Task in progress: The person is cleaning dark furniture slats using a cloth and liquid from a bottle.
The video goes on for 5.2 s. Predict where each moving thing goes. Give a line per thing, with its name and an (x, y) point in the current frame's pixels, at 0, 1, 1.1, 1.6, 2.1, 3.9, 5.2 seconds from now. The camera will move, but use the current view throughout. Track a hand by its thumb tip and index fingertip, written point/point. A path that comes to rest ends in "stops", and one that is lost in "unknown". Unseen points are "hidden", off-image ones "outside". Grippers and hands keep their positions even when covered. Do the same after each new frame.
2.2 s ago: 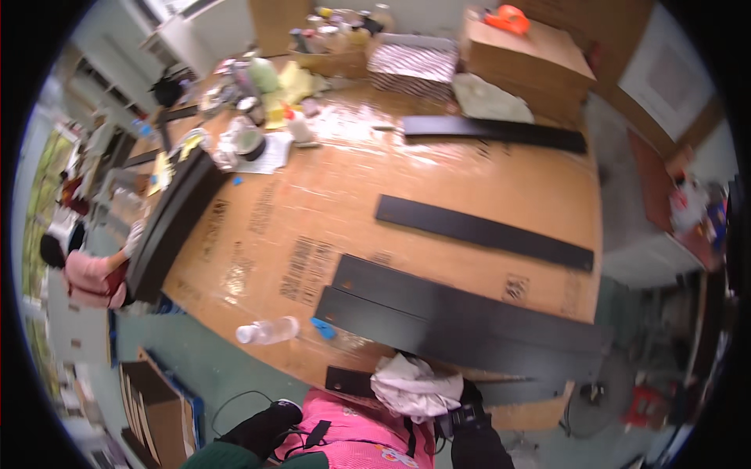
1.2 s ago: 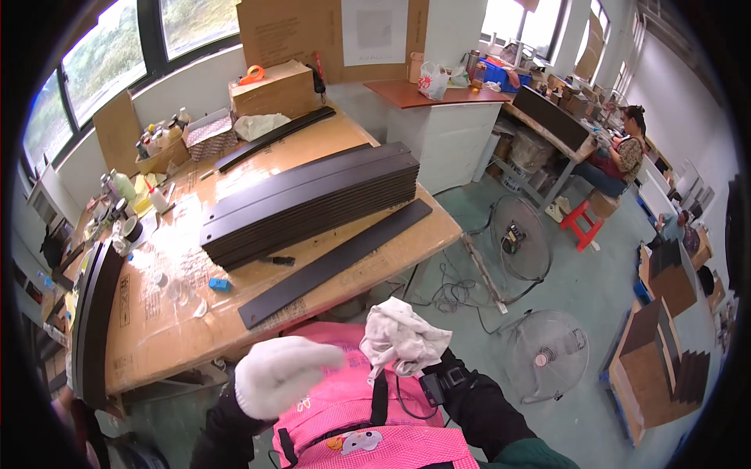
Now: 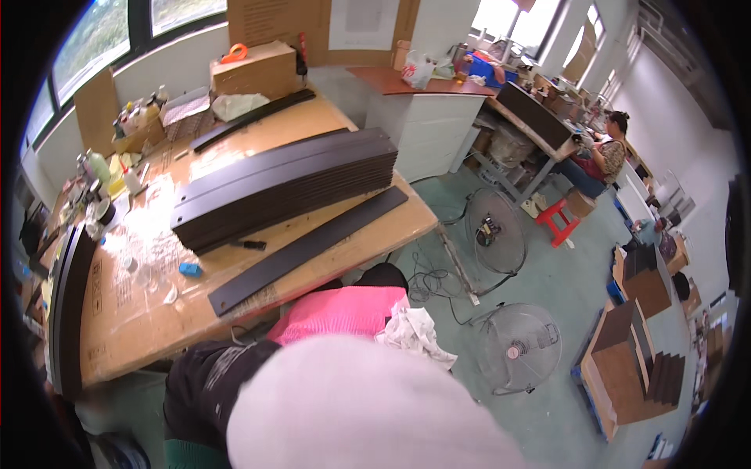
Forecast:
white cleaning cloth: hidden hidden hidden hidden hidden (384, 216) (275, 279)
dark furniture slat: (311, 247) (311, 247) (311, 247) (311, 247) (311, 247) (311, 266) (314, 265)

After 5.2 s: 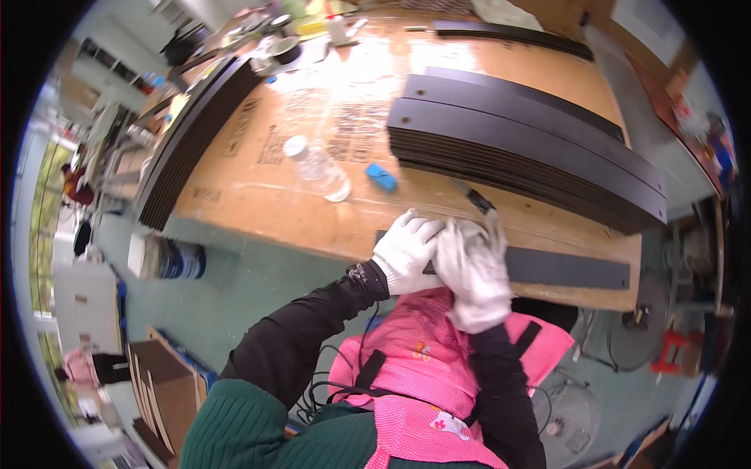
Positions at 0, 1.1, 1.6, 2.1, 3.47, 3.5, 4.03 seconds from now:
white cleaning cloth: (469, 251) (420, 246) (470, 251) (439, 250) (600, 335) (607, 350) (603, 332)
dark furniture slat: (516, 265) (504, 261) (505, 263) (505, 263) (510, 262) (528, 267) (474, 290)
left hand: (438, 278)/(443, 228) (374, 261)/(372, 217) (380, 268)/(379, 222) (379, 267)/(381, 225) (476, 290)/(495, 244) (486, 287)/(506, 245) (483, 254)/(479, 248)
right hand: (473, 258)/(480, 231) (424, 257)/(435, 233) (466, 270)/(468, 254) (441, 278)/(440, 265) (614, 306)/(609, 309) (612, 320)/(608, 322) (616, 322)/(617, 327)

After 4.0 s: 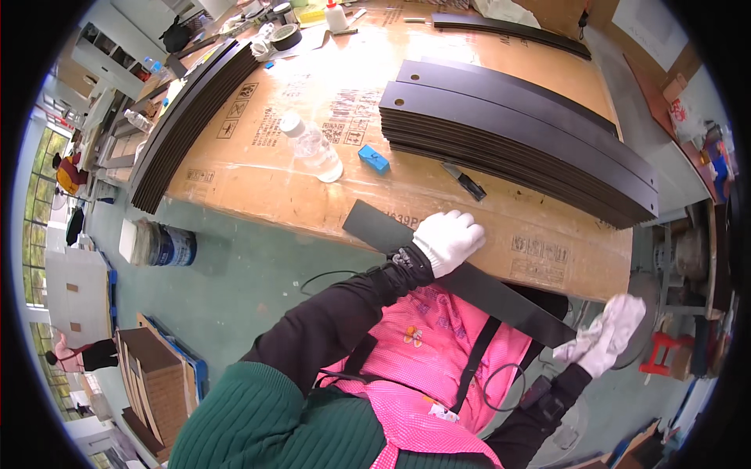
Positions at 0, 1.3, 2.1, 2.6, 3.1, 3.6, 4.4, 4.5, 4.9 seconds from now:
white cleaning cloth: (596, 332) (474, 250) (416, 237) (414, 237) (419, 232) (452, 255) (497, 268) (425, 245) (585, 292)
dark furniture slat: (469, 279) (490, 255) (491, 257) (487, 253) (486, 256) (486, 253) (502, 258) (503, 256) (496, 256)
left hand: (480, 242)/(476, 236) (375, 258)/(379, 210) (373, 248)/(377, 207) (374, 251)/(377, 209) (373, 252)/(376, 212) (369, 253)/(375, 210) (367, 248)/(376, 209) (356, 251)/(363, 210) (359, 249)/(367, 208)
right hand: (610, 321)/(610, 328) (467, 273)/(466, 241) (374, 241)/(373, 227) (383, 240)/(386, 225) (405, 242)/(412, 226) (437, 277)/(440, 253) (517, 277)/(515, 267) (430, 270)/(443, 265) (570, 286)/(584, 282)

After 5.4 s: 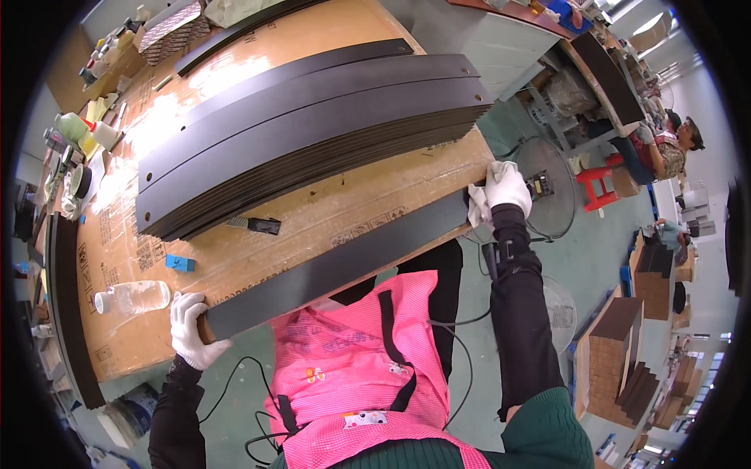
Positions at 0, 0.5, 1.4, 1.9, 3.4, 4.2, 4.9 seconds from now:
white cleaning cloth: (483, 199) (482, 214) (377, 245) (339, 249) (409, 169) stops
dark furniture slat: (347, 261) (341, 264) (303, 279) (303, 279) (303, 279) (328, 267) (330, 261)
clear plastic bottle with white cap: (134, 298) (134, 298) (133, 295) (153, 286) (132, 295) (128, 305) (128, 305)
small blade with black handle: (256, 225) (256, 225) (256, 225) (256, 225) (240, 235) (432, 176) (431, 210)
left hand: (227, 340)/(203, 307) (223, 341)/(201, 308) (158, 286)/(133, 273) (189, 284)/(167, 259) (146, 282)/(126, 279) (230, 346)/(204, 317) (213, 351)/(193, 307)
right hand: (472, 187)/(495, 172) (475, 199)/(493, 185) (360, 235)/(365, 211) (333, 269)/(336, 247) (249, 233)/(260, 222) (434, 179)/(437, 177) (433, 212)/(436, 196)

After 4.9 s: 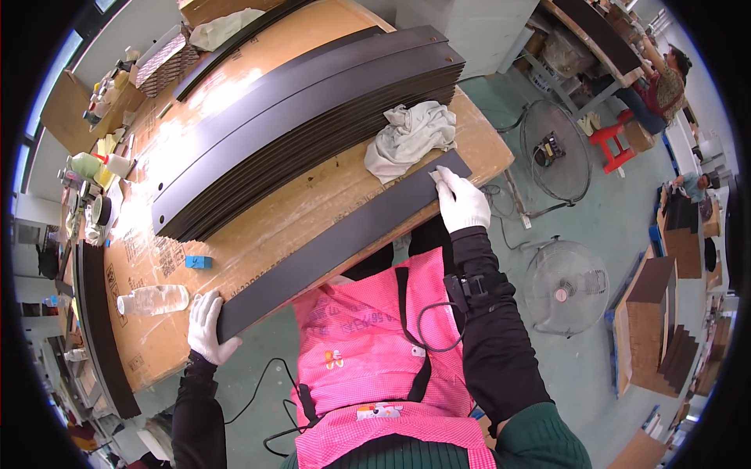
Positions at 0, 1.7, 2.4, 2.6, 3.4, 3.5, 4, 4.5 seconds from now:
dark furniture slat: (343, 239) (303, 267) (339, 251) stops
small blade with black handle: (437, 177) (375, 207) (385, 193) (372, 200) stops
right hand: (441, 181)/(443, 165) (398, 204)/(398, 193) (398, 201)/(401, 189) (387, 208)/(391, 195) stops

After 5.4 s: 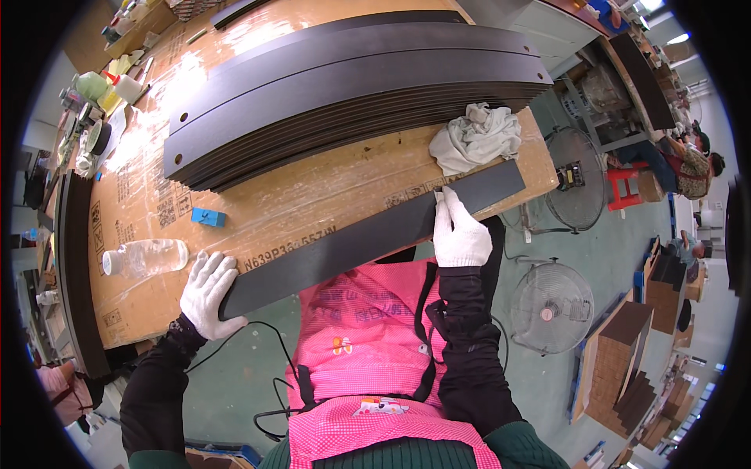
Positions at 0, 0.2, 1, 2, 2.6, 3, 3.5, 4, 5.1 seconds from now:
dark furniture slat: (374, 237) (373, 237) (373, 236) (378, 231) (375, 231) (377, 231) (375, 232) (377, 230) (402, 220)
small blade with black handle: (440, 191) (446, 188) (419, 197) (316, 241) (444, 185) (453, 184) hidden hidden hidden
left hand: (243, 322)/(232, 271) (242, 323)/(231, 272) (241, 320)/(231, 270) (240, 320)/(232, 271) (237, 320)/(228, 272) (238, 319)/(229, 270) (238, 318)/(230, 269) (260, 312)/(251, 260) (237, 315)/(228, 265)
right hand: (438, 202)/(445, 188) (445, 198)/(452, 184) (415, 212)/(426, 195) (321, 246)/(326, 245) (443, 198)/(444, 189) (460, 195)/(464, 190) (498, 190)/(500, 179) (337, 270)/(334, 266) (318, 243)/(322, 245)

